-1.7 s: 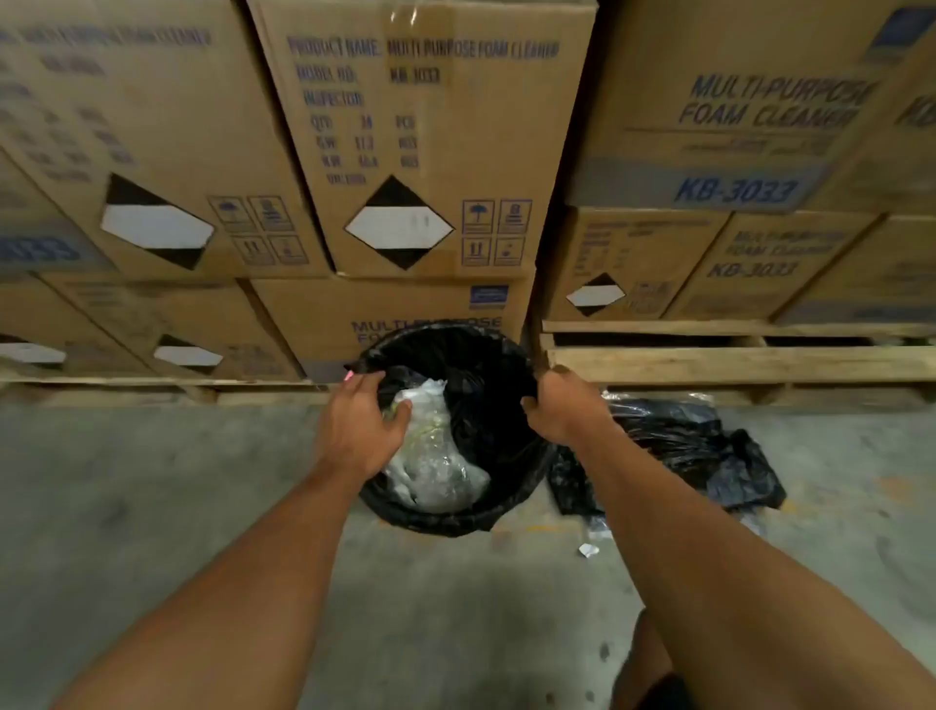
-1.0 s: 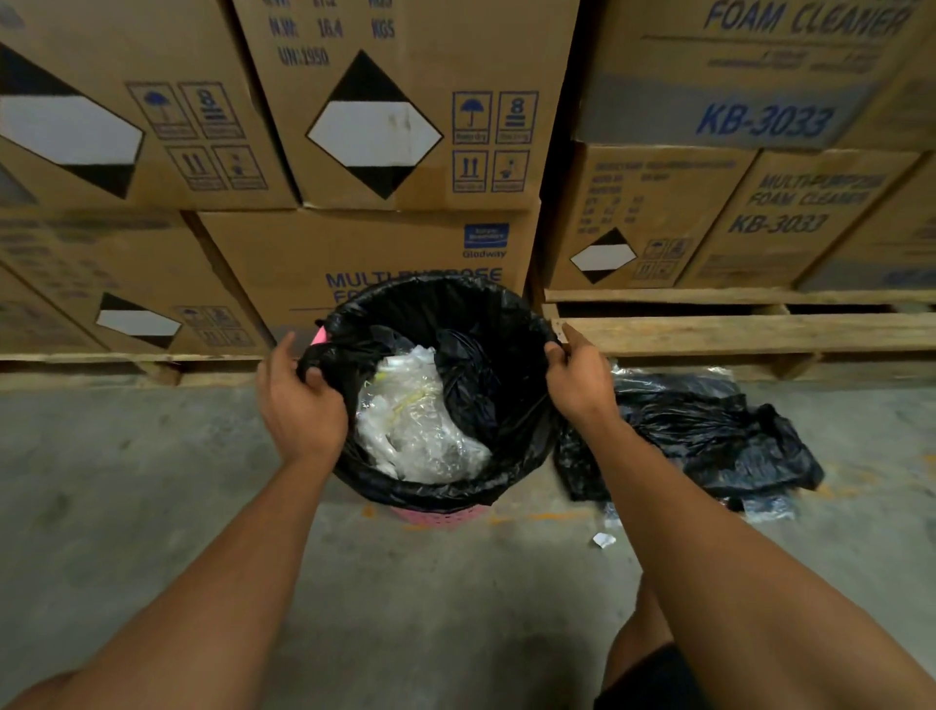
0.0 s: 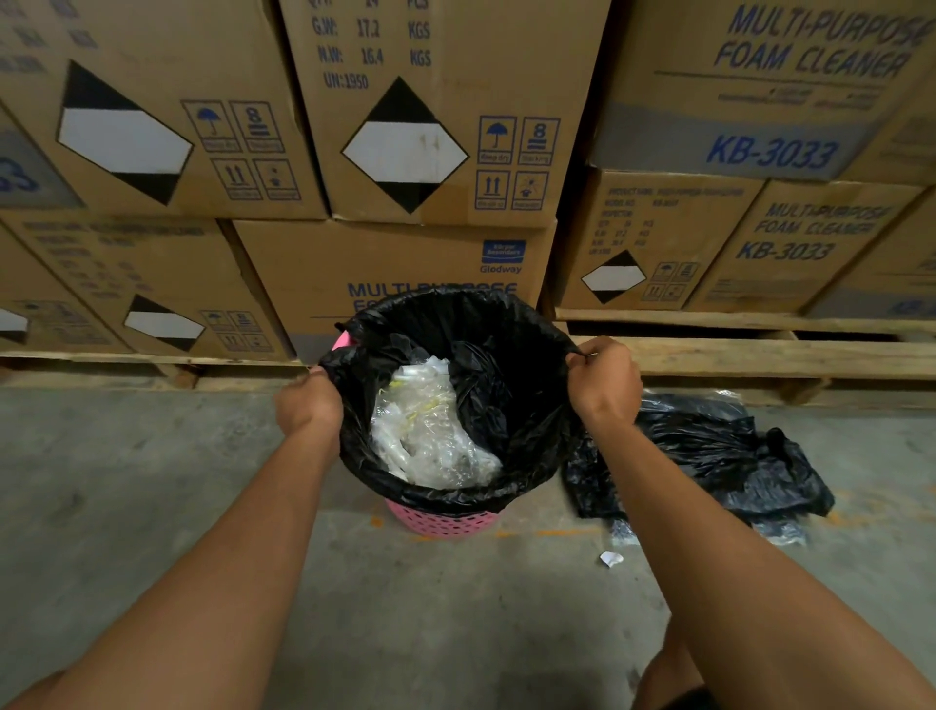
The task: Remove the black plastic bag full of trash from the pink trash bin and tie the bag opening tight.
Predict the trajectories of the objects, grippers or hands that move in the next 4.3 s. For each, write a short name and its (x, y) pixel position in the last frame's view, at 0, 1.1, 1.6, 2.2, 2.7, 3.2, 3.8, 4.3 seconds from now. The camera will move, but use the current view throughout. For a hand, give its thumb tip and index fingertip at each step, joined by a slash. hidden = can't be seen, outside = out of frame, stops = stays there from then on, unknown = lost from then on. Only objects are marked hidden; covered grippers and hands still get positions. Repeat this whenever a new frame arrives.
left hand: (321, 372)/(326, 380) (329, 351)/(327, 360) (337, 337)/(330, 310) (325, 343)/(323, 331) (338, 324)/(334, 287) (335, 295)/(327, 300) (378, 269)/(367, 268) (405, 263)/(400, 257)
right hand: (577, 357)/(575, 355) (577, 361)/(577, 373) (553, 328)/(543, 292) (545, 342)/(545, 310) (554, 296)/(534, 290) (552, 275)/(546, 282) (520, 252)/(539, 268) (482, 280)/(479, 262)

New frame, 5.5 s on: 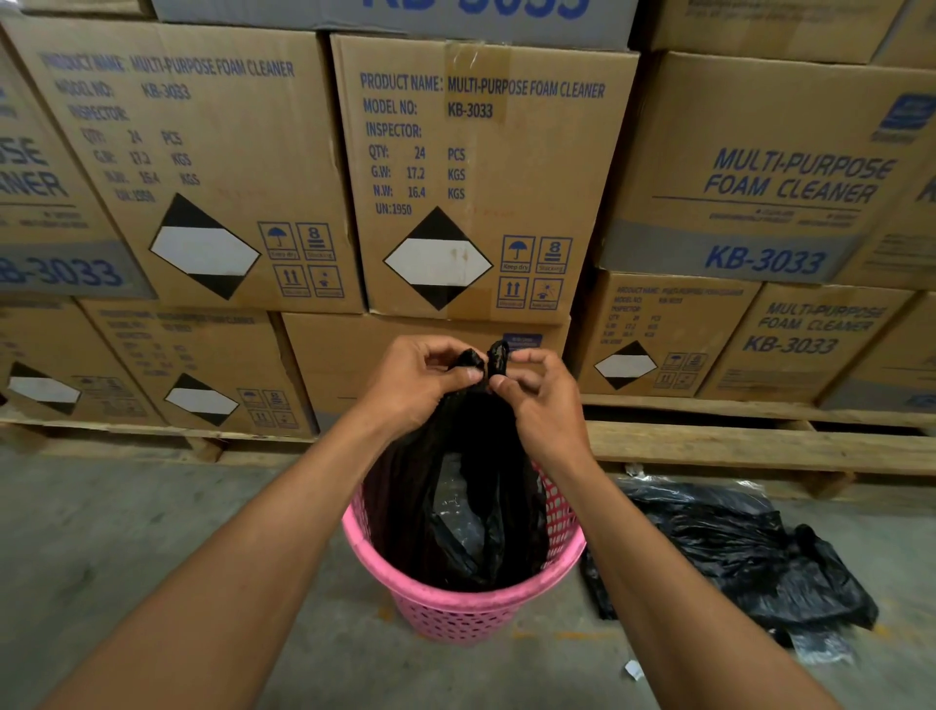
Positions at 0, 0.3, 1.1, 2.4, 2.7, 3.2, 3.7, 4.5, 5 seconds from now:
black garbage bag full of trash: (459, 483) (458, 483) (452, 494) (462, 494) (461, 494) (461, 494) (457, 497) (461, 499) (461, 508)
left hand: (480, 381)/(482, 360) (484, 392)/(479, 367) (481, 405)/(459, 393) (479, 393)/(496, 386) (480, 389)/(475, 374) (451, 395)/(441, 408) (447, 394)/(435, 391) (412, 426)/(411, 420) (420, 423)/(415, 418)
right hand: (492, 379)/(507, 358) (491, 380)/(487, 370) (492, 423)/(483, 418) (492, 396)/(493, 372) (492, 386)/(492, 381) (514, 407)/(518, 411) (507, 402)/(494, 390) (545, 452)/(536, 456) (539, 444)/(536, 451)

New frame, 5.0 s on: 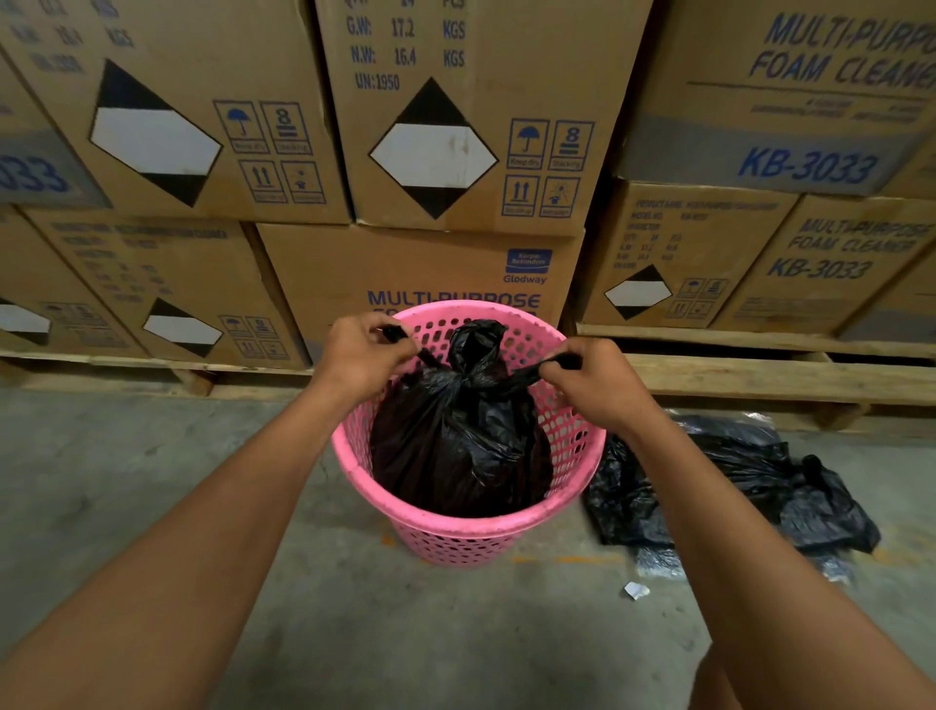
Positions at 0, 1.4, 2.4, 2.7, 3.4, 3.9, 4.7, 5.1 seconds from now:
black garbage bag full of trash: (462, 435) (462, 435) (464, 437) (462, 438) (462, 437) (462, 437) (458, 433) (457, 395)
left hand: (416, 346)/(411, 340) (474, 339)/(471, 324) (468, 353)/(477, 341) (470, 339)/(482, 330) (434, 365)/(441, 355) (455, 336)/(463, 322) (340, 397)/(335, 364) (338, 388)/(333, 366)
right hand: (547, 367)/(544, 374) (472, 371)/(484, 344) (492, 354)/(493, 340) (474, 362)/(484, 339) (521, 385)/(519, 391) (471, 356)/(474, 345) (480, 310)/(475, 304) (498, 223)/(495, 208)

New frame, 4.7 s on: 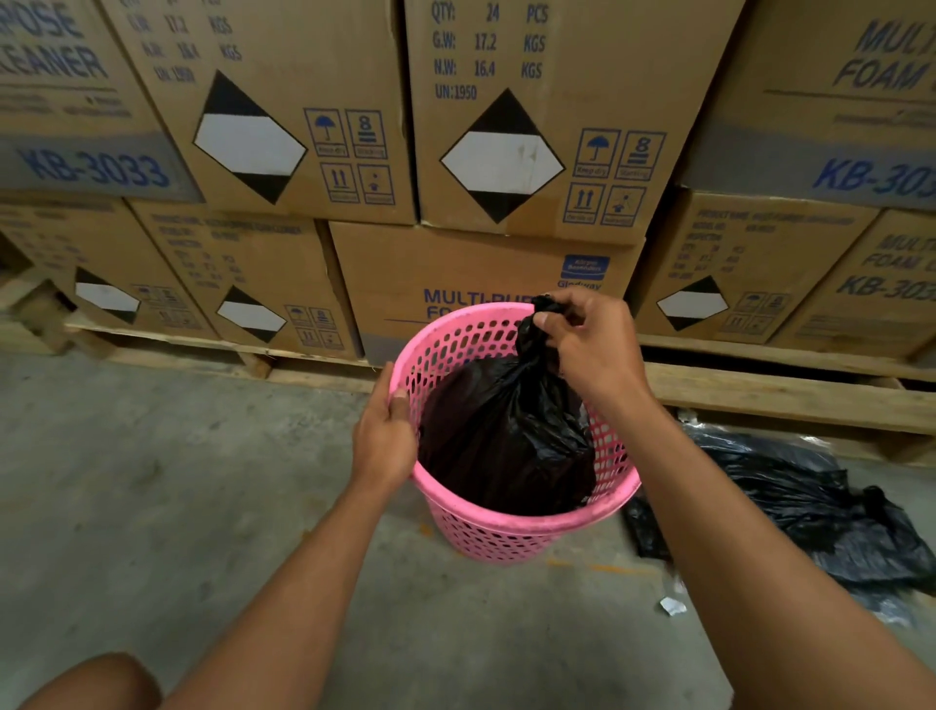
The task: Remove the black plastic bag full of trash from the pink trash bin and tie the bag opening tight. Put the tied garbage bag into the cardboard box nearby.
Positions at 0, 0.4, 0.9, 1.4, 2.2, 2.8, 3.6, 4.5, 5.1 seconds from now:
black garbage bag full of trash: (509, 432) (513, 371) hidden hidden hidden hidden outside outside hidden
left hand: (397, 388)/(394, 357) (397, 380)/(392, 359) outside/(176, 22) unknown
right hand: (538, 314)/(534, 308) (565, 231)/(563, 216) outside unknown

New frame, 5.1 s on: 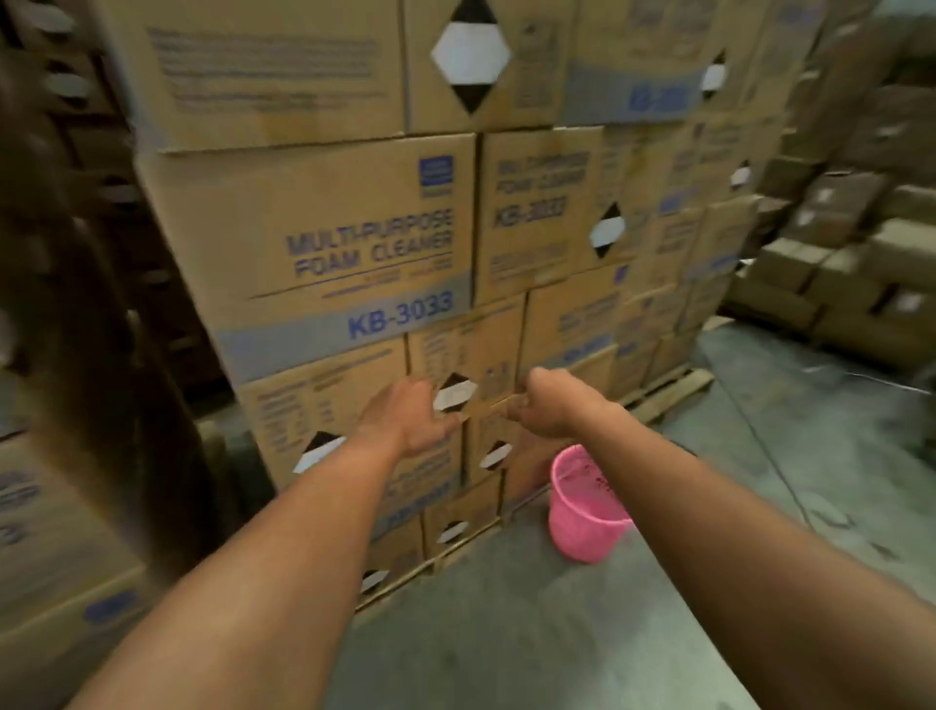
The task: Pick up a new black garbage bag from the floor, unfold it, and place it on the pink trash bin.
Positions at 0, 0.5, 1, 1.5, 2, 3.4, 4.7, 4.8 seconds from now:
empty black garbage bag: (649, 476) (649, 476) (649, 476) (649, 476) (649, 476) (659, 471) (670, 453) (674, 445)
left hand: (463, 413)/(433, 394) (717, 358)/(686, 352) (757, 318)/(730, 311) (760, 312)/(734, 310) (718, 354)/(698, 357) (641, 467)/(640, 463) (653, 445)/(651, 442) (654, 438)/(652, 434)
right hand: (502, 406)/(522, 395) (749, 352)/(749, 348) (784, 315)/(784, 315) (775, 312)/(775, 313) (740, 349)/(732, 348) (664, 451)/(660, 450) (672, 430)/(668, 431) (673, 422)/(669, 422)

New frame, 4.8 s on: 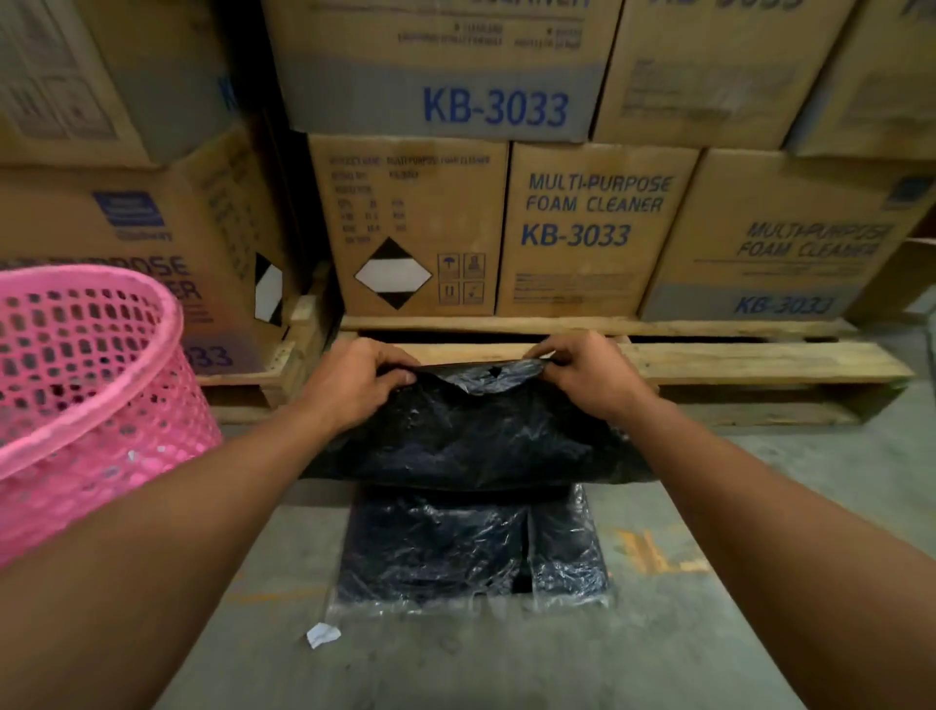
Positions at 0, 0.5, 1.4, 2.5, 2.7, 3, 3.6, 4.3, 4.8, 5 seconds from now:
empty black garbage bag: (483, 432) (405, 273) outside outside outside outside outside outside outside outside
left hand: (411, 374)/(420, 362) (250, 129)/(259, 106) outside outside outside outside outside outside outside outside
right hand: (533, 366)/(524, 362) (457, 121)/(444, 116) outside outside outside outside outside (31, 325)/(21, 287) outside outside

